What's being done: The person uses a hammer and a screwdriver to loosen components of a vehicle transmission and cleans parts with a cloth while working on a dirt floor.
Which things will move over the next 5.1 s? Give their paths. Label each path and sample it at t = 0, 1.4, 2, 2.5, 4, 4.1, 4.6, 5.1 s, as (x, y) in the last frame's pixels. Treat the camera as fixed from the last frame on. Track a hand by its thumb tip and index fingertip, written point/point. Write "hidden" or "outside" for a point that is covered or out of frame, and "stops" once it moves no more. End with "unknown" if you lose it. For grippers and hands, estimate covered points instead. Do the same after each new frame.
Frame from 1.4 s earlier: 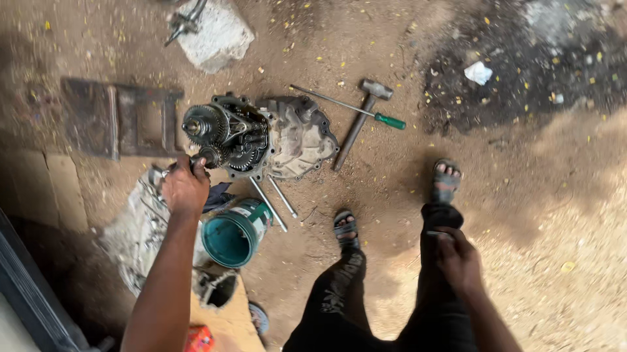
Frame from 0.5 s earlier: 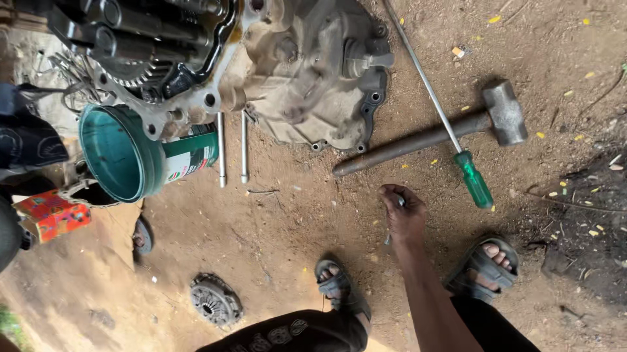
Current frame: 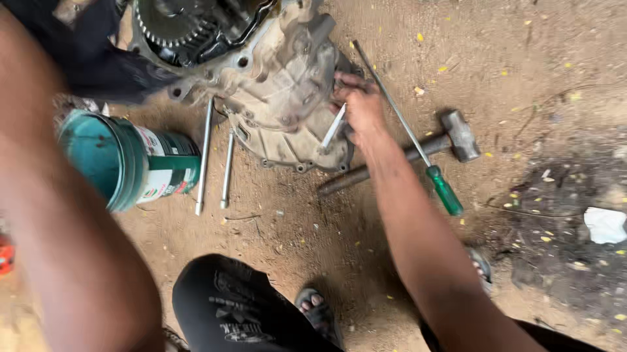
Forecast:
L-shaped hex key: (335, 123) (322, 103) (317, 103) (317, 103) (346, 123) (338, 114) (315, 99) (280, 156)
sledge hammer: (409, 154) (409, 154) (409, 154) (409, 154) (407, 178) (410, 175) (417, 177) (400, 188)
long green-handled screwdriver: (409, 134) (409, 134) (409, 134) (418, 133) (485, 122) stops
dark cloth rag: (88, 61) (282, 279) (296, 281) (339, 263) (342, 253) stops
left hand: (76, 156)/(63, 140) (314, 256)/(310, 250) (325, 272)/(322, 262) (348, 256)/(355, 248) (325, 139)/(331, 130) (319, 129)/(325, 122) (303, 112)/(303, 102) (271, 153)/(278, 149)
right hand: (340, 97)/(338, 84) (331, 73)/(335, 74) (340, 107)/(327, 116) (419, 167)/(456, 151) (412, 167)/(420, 174) (415, 163)/(420, 169) (416, 162)/(429, 169) (420, 156)/(417, 156)

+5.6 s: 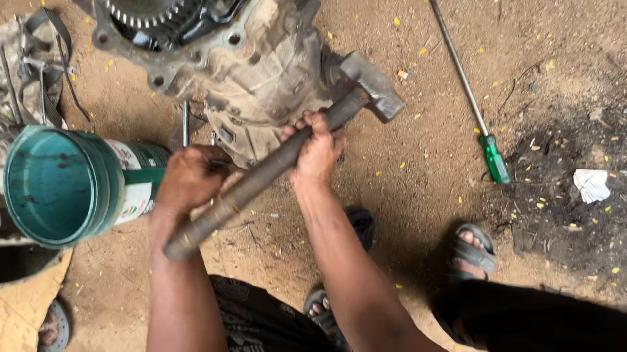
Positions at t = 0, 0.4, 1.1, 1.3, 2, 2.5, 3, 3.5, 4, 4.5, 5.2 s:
L-shaped hex key: (218, 166) (186, 183) (167, 206) (168, 209) (173, 206) (173, 210) (185, 208) (166, 209) (170, 214) (174, 211) (170, 206)
sledge hammer: (289, 154) (267, 151) (260, 157) (272, 151) (274, 150) (262, 154) (275, 158) (269, 151) (264, 153) (273, 154) (277, 146)
left hand: (226, 168)/(231, 162) (188, 185)/(191, 176) (172, 212)/(175, 199) (178, 213)/(178, 200) (174, 210)/(178, 204) (181, 215)/(183, 204) (177, 210)/(179, 204) (174, 217)/(174, 204) (173, 216)/(175, 209) (173, 215)/(175, 207) (162, 212)/(164, 204)
right hand: (312, 115)/(320, 114) (292, 105)/(290, 107) (283, 113)/(283, 113) (295, 110)/(299, 111) (300, 110)/(303, 110) (281, 111)/(280, 111) (296, 114)/(295, 113) (292, 114)/(299, 110) (280, 113)/(283, 110) (297, 110)/(295, 109) (297, 104)/(298, 105)

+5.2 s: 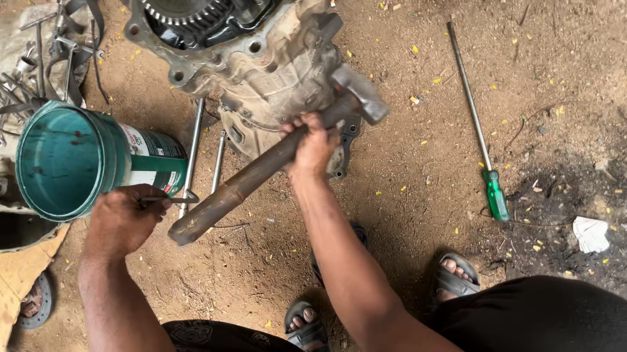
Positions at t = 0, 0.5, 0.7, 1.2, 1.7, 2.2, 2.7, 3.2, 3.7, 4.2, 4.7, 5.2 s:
L-shaped hex key: (170, 199) (167, 201) (165, 204) (186, 167) (324, 113) (322, 105) (324, 95) (323, 99) (324, 91) (321, 91) (319, 103) (319, 105)
sledge hammer: (280, 154) (272, 160) (278, 163) (335, 167) (396, 200) (398, 200) (398, 198) (395, 199) stops
left hand: (162, 205)/(164, 198) (162, 202)/(159, 196) (158, 204)/(158, 197) (183, 172)/(179, 167) (317, 121)/(318, 111) (315, 111)/(317, 103) (319, 102)/(326, 91) (321, 104)/(319, 99) (326, 94)/(321, 87) (319, 93)/(315, 88) (312, 103)/(309, 104) (311, 116)/(298, 116)
right hand: (305, 114)/(305, 115) (292, 124)/(296, 119) (300, 119)/(298, 117) (360, 136)/(360, 137) (413, 174)/(414, 176) (408, 175)/(416, 175) (408, 174)/(415, 173) (407, 173)/(415, 175) (406, 172)/(412, 174) (408, 172)/(412, 172) (405, 171)/(408, 171) (404, 170)/(414, 170)

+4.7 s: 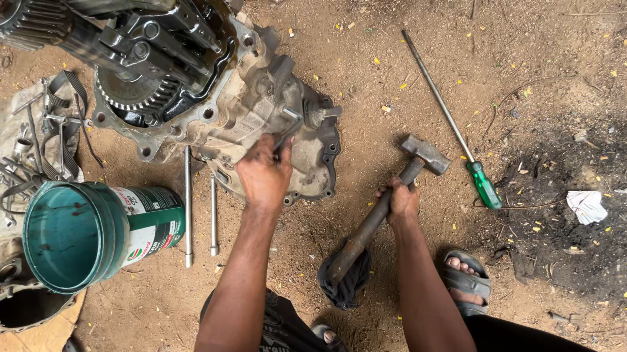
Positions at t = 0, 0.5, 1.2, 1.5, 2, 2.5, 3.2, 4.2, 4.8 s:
sledge hammer: (385, 205) (383, 204) (348, 202) (311, 202) (315, 198) (319, 202) (330, 209) (308, 209) (305, 199)
left hand: (280, 136)/(277, 137) (284, 146)/(272, 149) (283, 139)/(269, 145) (286, 146)/(269, 147) (286, 143)/(271, 147) (288, 142)/(272, 153) (287, 151)/(280, 162) (282, 150)/(273, 150) (284, 148)/(273, 150)
right hand: (390, 181)/(394, 180) (389, 180)/(401, 177) (350, 176)/(352, 175) (311, 174)/(312, 173) (309, 182)/(314, 176) (315, 184)/(317, 179) (324, 191)/(332, 187) (314, 185)/(318, 182) (305, 174)/(310, 173)

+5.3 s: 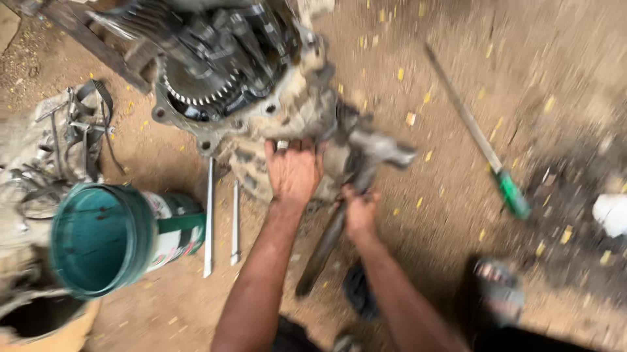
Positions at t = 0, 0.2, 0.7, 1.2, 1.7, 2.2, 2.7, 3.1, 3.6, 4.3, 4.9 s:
L-shaped hex key: (326, 135) (329, 134) (319, 151) (321, 141) (316, 142) (324, 139) (315, 148) (310, 149) (309, 146) (313, 148) (316, 147)
sledge hammer: (348, 205) (344, 200) (399, 225) (390, 194) stops
steel socket extension bar: (235, 223) (235, 223) (235, 223) (235, 223) (231, 209) (176, 259) (170, 235) (228, 226) (243, 214) (261, 195) (270, 182)
left hand: (323, 144)/(307, 146) (322, 145)/(307, 150) (320, 163)/(303, 184) (240, 225)/(231, 225) (238, 220)/(234, 227) (167, 279)/(161, 257) (198, 238)/(202, 222) (279, 182)/(274, 188) (287, 172)/(279, 176) (268, 200)/(249, 203) (273, 201)/(254, 202)
right hand: (346, 185)/(346, 184) (352, 181)/(364, 178) (400, 191)/(399, 197) (332, 110)/(334, 127) (335, 119)/(325, 126) (340, 110)/(347, 123) (330, 123)/(325, 135) (327, 114)/(323, 128) stops

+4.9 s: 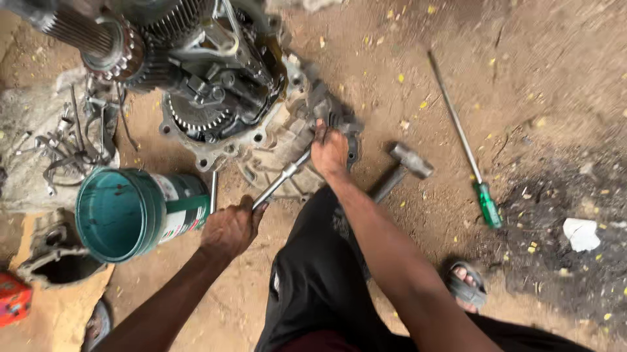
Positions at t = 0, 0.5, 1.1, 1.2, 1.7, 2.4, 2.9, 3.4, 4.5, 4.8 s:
steel socket extension bar: (257, 203) (255, 210) (256, 206) (255, 204) (256, 205) (260, 210) (260, 209) (261, 206) (255, 213) (249, 214)
left hand: (263, 207)/(246, 205) (263, 213)/(246, 220) (263, 210)/(248, 215) (262, 208)/(248, 210) (264, 208)/(248, 212) (267, 214)/(253, 214) (269, 211)/(254, 214) (270, 206)/(257, 208) (256, 222)/(251, 219) (250, 222)/(238, 204)
right hand: (319, 123)/(315, 137) (321, 123)/(321, 142) (319, 125)/(318, 148) (319, 126)/(318, 148) (320, 123)/(320, 144) (318, 129)/(319, 145) (317, 129)/(319, 149) (317, 128)/(321, 147) (330, 141)/(329, 142) (338, 164)/(334, 164)

